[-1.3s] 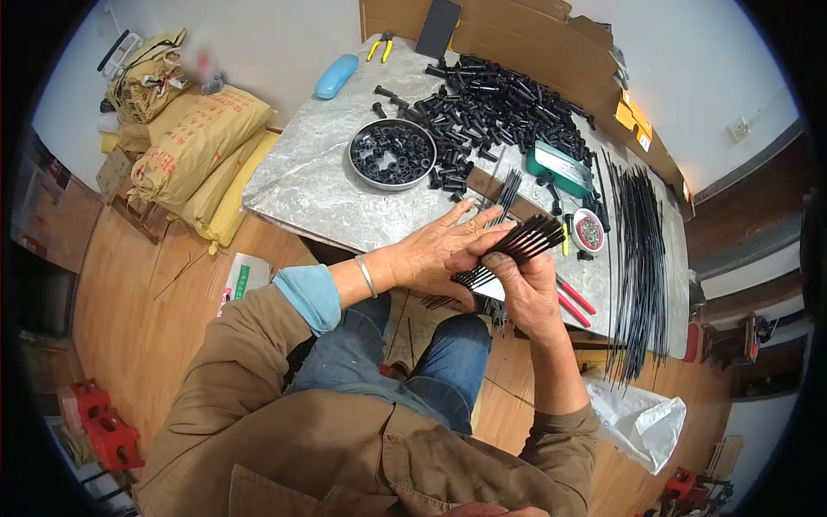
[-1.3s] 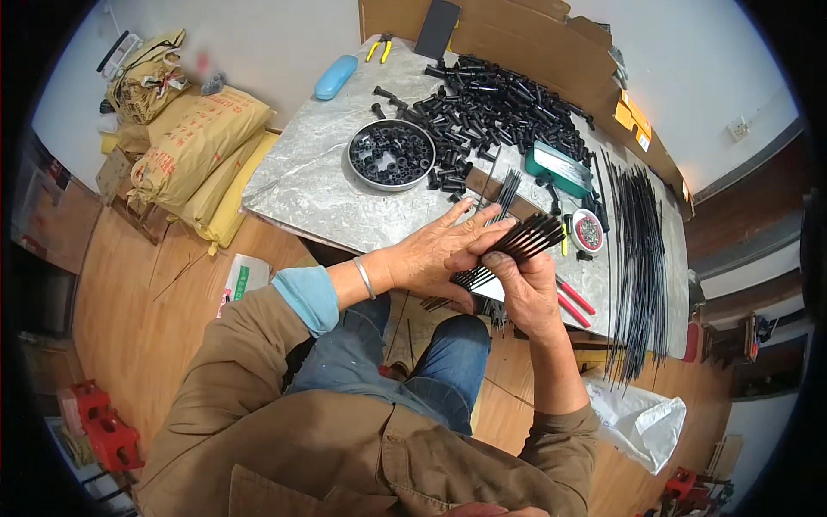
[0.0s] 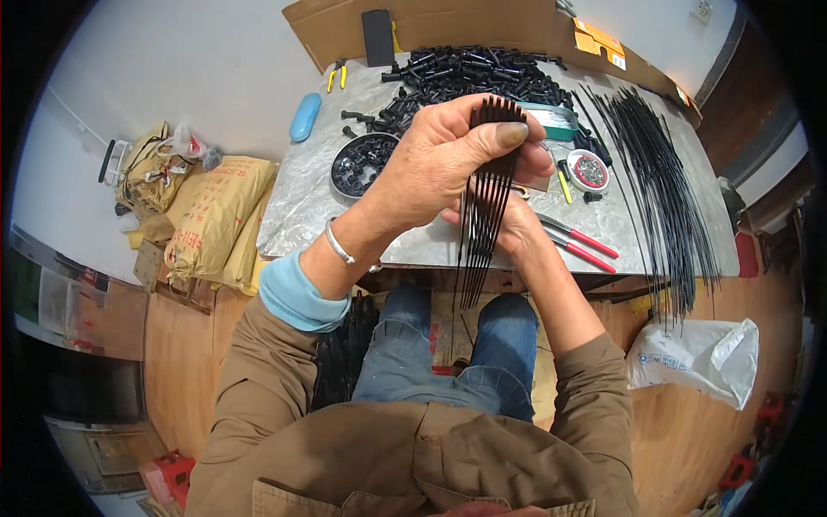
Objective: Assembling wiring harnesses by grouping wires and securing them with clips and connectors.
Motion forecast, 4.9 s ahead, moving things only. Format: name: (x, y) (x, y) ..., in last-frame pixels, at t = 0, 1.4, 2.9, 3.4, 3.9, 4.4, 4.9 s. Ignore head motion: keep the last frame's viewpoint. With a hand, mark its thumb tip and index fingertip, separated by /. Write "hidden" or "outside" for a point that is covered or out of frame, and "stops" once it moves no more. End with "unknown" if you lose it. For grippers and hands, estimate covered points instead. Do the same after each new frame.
bundle of black hinged metal ribs: (486, 213) (491, 256) (485, 233) (485, 238) (493, 242) (465, 223) (481, 233)
left hand: (517, 126)/(537, 132) (509, 274)/(529, 258) (496, 193)/(511, 186) (502, 193)/(515, 187) (514, 206)/(529, 199) (482, 188)/(500, 181) (507, 199)/(526, 197)
right hand: (473, 176)/(455, 182) (489, 117)/(497, 99) (479, 184)/(500, 146) (504, 167)/(529, 131) (454, 167)/(456, 138) (529, 118)/(534, 116) (537, 116)/(539, 114)

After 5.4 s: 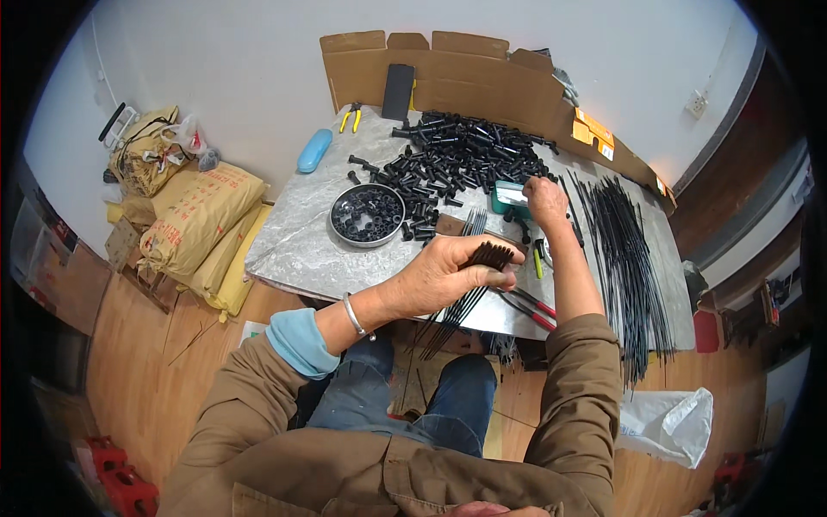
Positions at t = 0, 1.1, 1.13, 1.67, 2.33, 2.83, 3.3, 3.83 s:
thin silver wire: hidden (519, 226) (519, 226) (518, 247) (530, 251) (523, 265) (517, 255) (514, 248)
left hand: (500, 274)/(517, 261) (492, 255)/(507, 246) (491, 254)/(506, 245) (494, 253)/(508, 244) (504, 266)/(518, 259) (509, 274)/(524, 266) (501, 282)/(513, 269) (503, 278)/(515, 265)
right hand: (530, 190)/(531, 191) (536, 216)/(538, 215) (532, 234)/(537, 231) (544, 269)/(540, 256) (556, 258)/(557, 255) (539, 267)/(542, 263) (531, 262)/(533, 255) (535, 256)/(534, 248)

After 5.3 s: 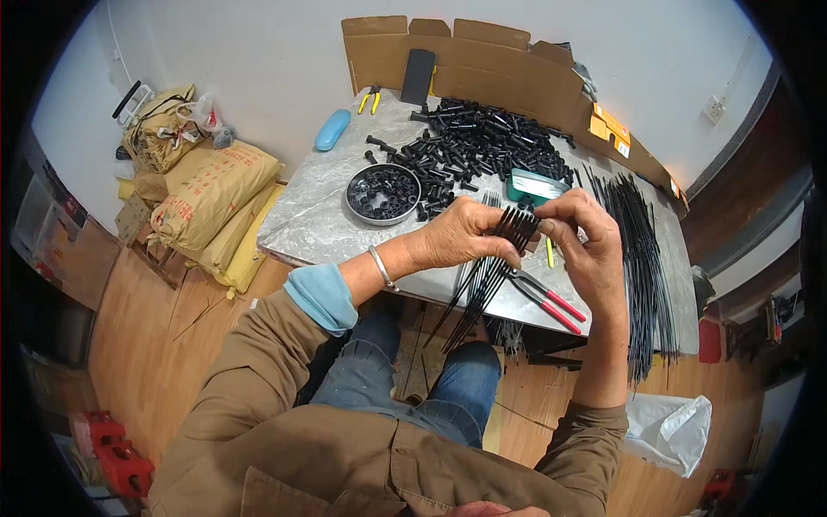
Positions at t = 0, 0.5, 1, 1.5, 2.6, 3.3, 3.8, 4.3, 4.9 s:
bundle of black hinged metal ribs: (488, 278) (491, 274) (494, 272) (491, 282) (473, 285) (471, 289) (469, 291) hidden hidden
thin silver wire: (527, 220) (525, 213) (516, 222) (536, 228) (567, 331) (557, 342) (549, 350) hidden hidden
thin silver wire: hidden hidden hidden hidden (541, 183) (509, 222) (510, 222) (509, 220) (505, 216)
left hand: (515, 259)/(528, 243) (520, 257)/(526, 249) (497, 304)/(507, 267) (475, 315)/(494, 256) (464, 337)/(483, 271) unknown
right hand: (546, 223)/(545, 215) (533, 224)/(538, 203) (515, 209)/(520, 205) (591, 167)/(578, 152) (556, 180)/(559, 178) (528, 226)/(523, 220) (530, 227)/(525, 222) (528, 224)/(525, 218) (517, 218)/(517, 215)

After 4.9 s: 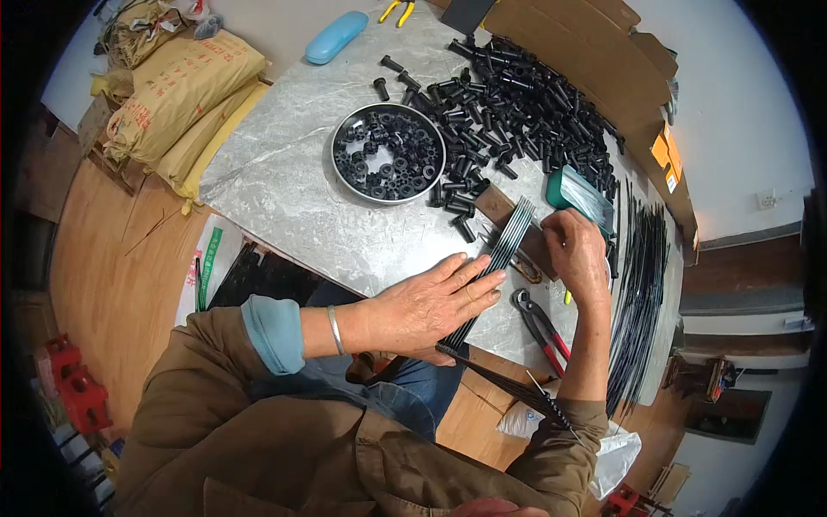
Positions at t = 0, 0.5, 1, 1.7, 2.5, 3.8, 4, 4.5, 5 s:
thin silver wire: (536, 222) (537, 223) (536, 224) (534, 211) (572, 184) hidden hidden hidden hidden
right hand: (551, 231)/(551, 226) (553, 229)/(552, 223) (551, 227)/(550, 221) (543, 219)/(543, 212) (585, 192)/(588, 187) (548, 228)/(546, 224) (547, 228)/(544, 224) (550, 227)/(547, 222) (549, 223)/(547, 219)

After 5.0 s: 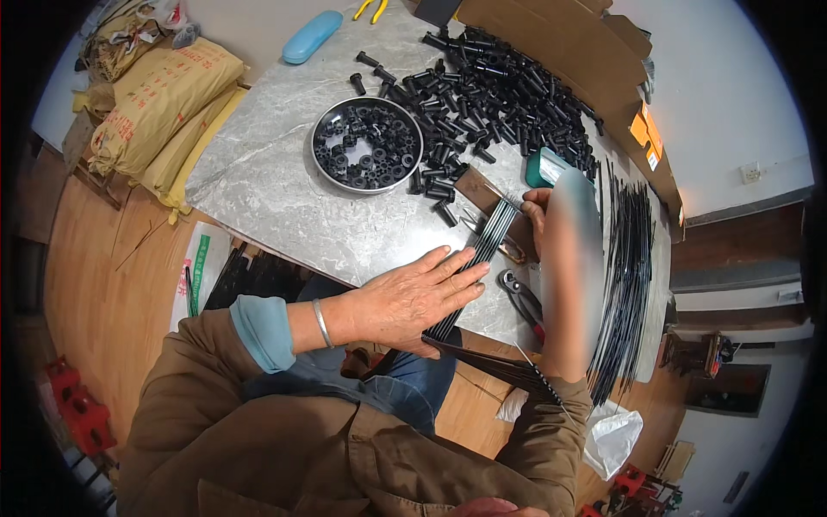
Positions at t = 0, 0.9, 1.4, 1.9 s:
thin silver wire: (545, 381) (537, 348) (532, 331) (452, 26)
right hand: (529, 205)/(528, 200) (536, 213)/(536, 205) (500, 245)/(484, 219) (422, 390)/(389, 371)

